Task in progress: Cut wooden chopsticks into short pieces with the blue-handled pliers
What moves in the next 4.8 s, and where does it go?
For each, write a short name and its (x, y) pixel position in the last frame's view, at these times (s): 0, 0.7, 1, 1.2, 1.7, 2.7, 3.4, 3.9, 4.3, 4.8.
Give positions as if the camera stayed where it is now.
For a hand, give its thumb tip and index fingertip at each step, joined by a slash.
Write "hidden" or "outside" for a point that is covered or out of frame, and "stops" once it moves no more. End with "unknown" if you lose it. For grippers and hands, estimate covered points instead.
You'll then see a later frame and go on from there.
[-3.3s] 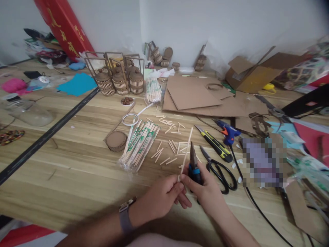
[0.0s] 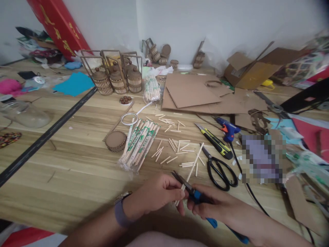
blue-handled pliers: (197, 196) (196, 197) (196, 196) (195, 194) (195, 194) (212, 177) (184, 173) (188, 173) (191, 176) (186, 182)
single wooden chopstick: (191, 174) (193, 173) (194, 172) (193, 170) (193, 170) (189, 155) (200, 168) (202, 166) (199, 168) (193, 167)
left hand: (194, 196)/(193, 211) (192, 197)/(190, 211) (190, 195)/(188, 210) (187, 192)/(185, 207) (185, 189)/(181, 204) (176, 174)/(177, 185) (169, 180)/(171, 184) (173, 178)/(174, 185) (178, 167)/(181, 177) (187, 183)/(182, 195)
right hand: (192, 208)/(186, 204) (196, 215)/(187, 209) (195, 210)/(187, 206) (192, 207)/(184, 203) (195, 209)/(188, 202) (199, 179)/(198, 174) (182, 174)/(181, 173) (184, 175)/(185, 178) (183, 179)/(176, 167) (182, 186)/(170, 161)

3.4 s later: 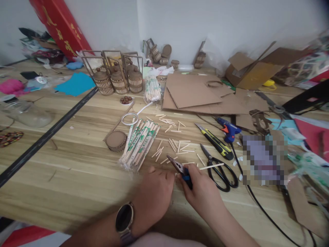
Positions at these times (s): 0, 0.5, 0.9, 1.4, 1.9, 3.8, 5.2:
blue-handled pliers: (185, 173) (188, 174) (191, 176) (186, 182) (178, 178) (195, 193) (195, 193)
single wooden chopstick: (200, 169) (202, 166) (200, 168) (193, 167) (177, 155) (191, 174) (191, 173)
bunch of short chopstick pieces: hidden hidden (172, 168) hidden hidden (181, 187) (182, 185)
left hand: (169, 180)/(171, 184) (173, 179)/(174, 185) (178, 168)/(181, 177) (187, 183)/(182, 195) (181, 171)/(182, 177) (191, 188)/(187, 199) (184, 186)/(183, 200)
right hand: (182, 174)/(181, 173) (184, 175)/(185, 178) (183, 179)/(176, 167) (182, 186)/(170, 161) (174, 182)/(174, 157) (188, 205)/(186, 207) (191, 203)/(189, 199)

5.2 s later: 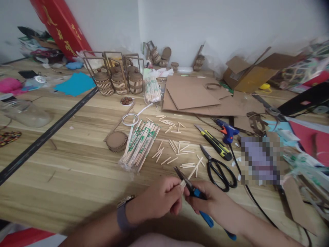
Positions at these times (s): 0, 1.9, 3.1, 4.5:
blue-handled pliers: (195, 193) (188, 173) stops
single wooden chopstick: (192, 174) (200, 163) hidden (170, 157)
bunch of short chopstick pieces: (182, 185) hidden (177, 176) (167, 164)
right hand: (192, 203)/(189, 199) (184, 173)/(185, 176) (182, 175)/(175, 166) (173, 180)/(181, 163)

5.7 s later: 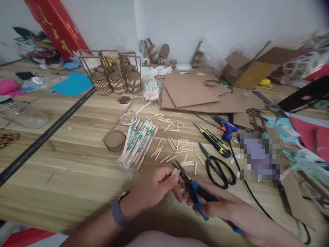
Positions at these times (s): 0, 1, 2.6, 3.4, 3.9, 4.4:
blue-handled pliers: (193, 187) (190, 187) (197, 177) (185, 172) (197, 173) (189, 169)
single wooden chopstick: (179, 168) (184, 173) (174, 158) (176, 173) hidden hidden
bunch of short chopstick pieces: (175, 174) (177, 179) (168, 163) (169, 166) (170, 167) (173, 175)
left hand: (182, 173)/(183, 186) (182, 177)/(180, 194) (170, 163)/(173, 174) (170, 176)/(173, 179) (174, 168)/(172, 182) (182, 172)/(179, 183)
right hand: (204, 213)/(184, 194) (195, 208)/(185, 197) (190, 184)/(188, 184) (186, 174)/(181, 172) (184, 172)/(186, 178) (178, 174)/(179, 164)

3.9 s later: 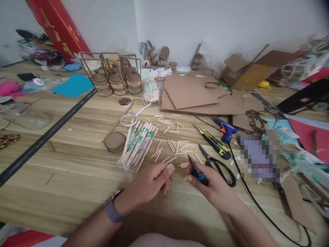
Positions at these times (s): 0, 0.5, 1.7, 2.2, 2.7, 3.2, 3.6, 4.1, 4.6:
blue-handled pliers: (197, 174) (189, 170) (194, 176) (192, 191) (191, 191) (215, 184) (220, 186) (217, 182) (214, 172)
bunch of short chopstick pieces: (170, 169) (173, 177) (171, 171) (177, 181) (177, 181) (204, 173) (209, 174) (205, 171) (185, 160)
left hand: (174, 169)/(171, 183) (182, 174)/(179, 185) (178, 169)/(177, 182) (184, 178)/(178, 195) (182, 181)/(177, 197) (204, 175)/(197, 189) (210, 175)/(203, 190) (207, 173)/(202, 186) (188, 160)/(187, 172)
right hand: (183, 174)/(186, 180) (178, 175)/(178, 166) (180, 178)/(179, 171) (185, 200)/(183, 198) (184, 203)/(185, 204) (204, 190)/(207, 197) (205, 189)/(214, 202) (200, 182)/(212, 197) (199, 172)/(201, 174)

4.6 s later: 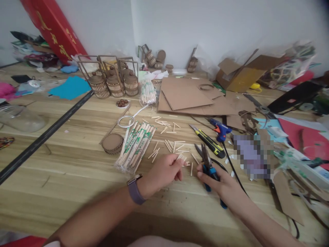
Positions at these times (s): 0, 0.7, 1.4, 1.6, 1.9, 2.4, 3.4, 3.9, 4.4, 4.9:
blue-handled pliers: (209, 170) (195, 161) (197, 163) (208, 157) (214, 158) (212, 162) (191, 191) (207, 181) (222, 171) (179, 181)
pair of wooden chopsticks: hidden hidden (144, 148) (188, 165) (191, 170) (194, 169) (163, 164) (172, 171) (178, 186) (175, 182)
green-printed clear chopstick wrapper: hidden hidden (144, 148) (189, 164) (192, 170) (196, 167) hidden hidden hidden hidden
left hand: (184, 159)/(183, 171) (149, 146)/(151, 147) (143, 150)/(142, 153) (175, 178)/(171, 181) (179, 183)/(178, 186) (183, 182)/(180, 194) (152, 142)/(156, 152) (151, 142)/(153, 150) (163, 151)/(165, 162) (158, 148)/(162, 159)
right hand: (195, 170)/(197, 173) (182, 160)/(183, 158) (185, 162)/(186, 165) (197, 154)/(194, 159) (202, 153)/(202, 159) (198, 159)/(197, 170) (182, 188)/(187, 198) unknown

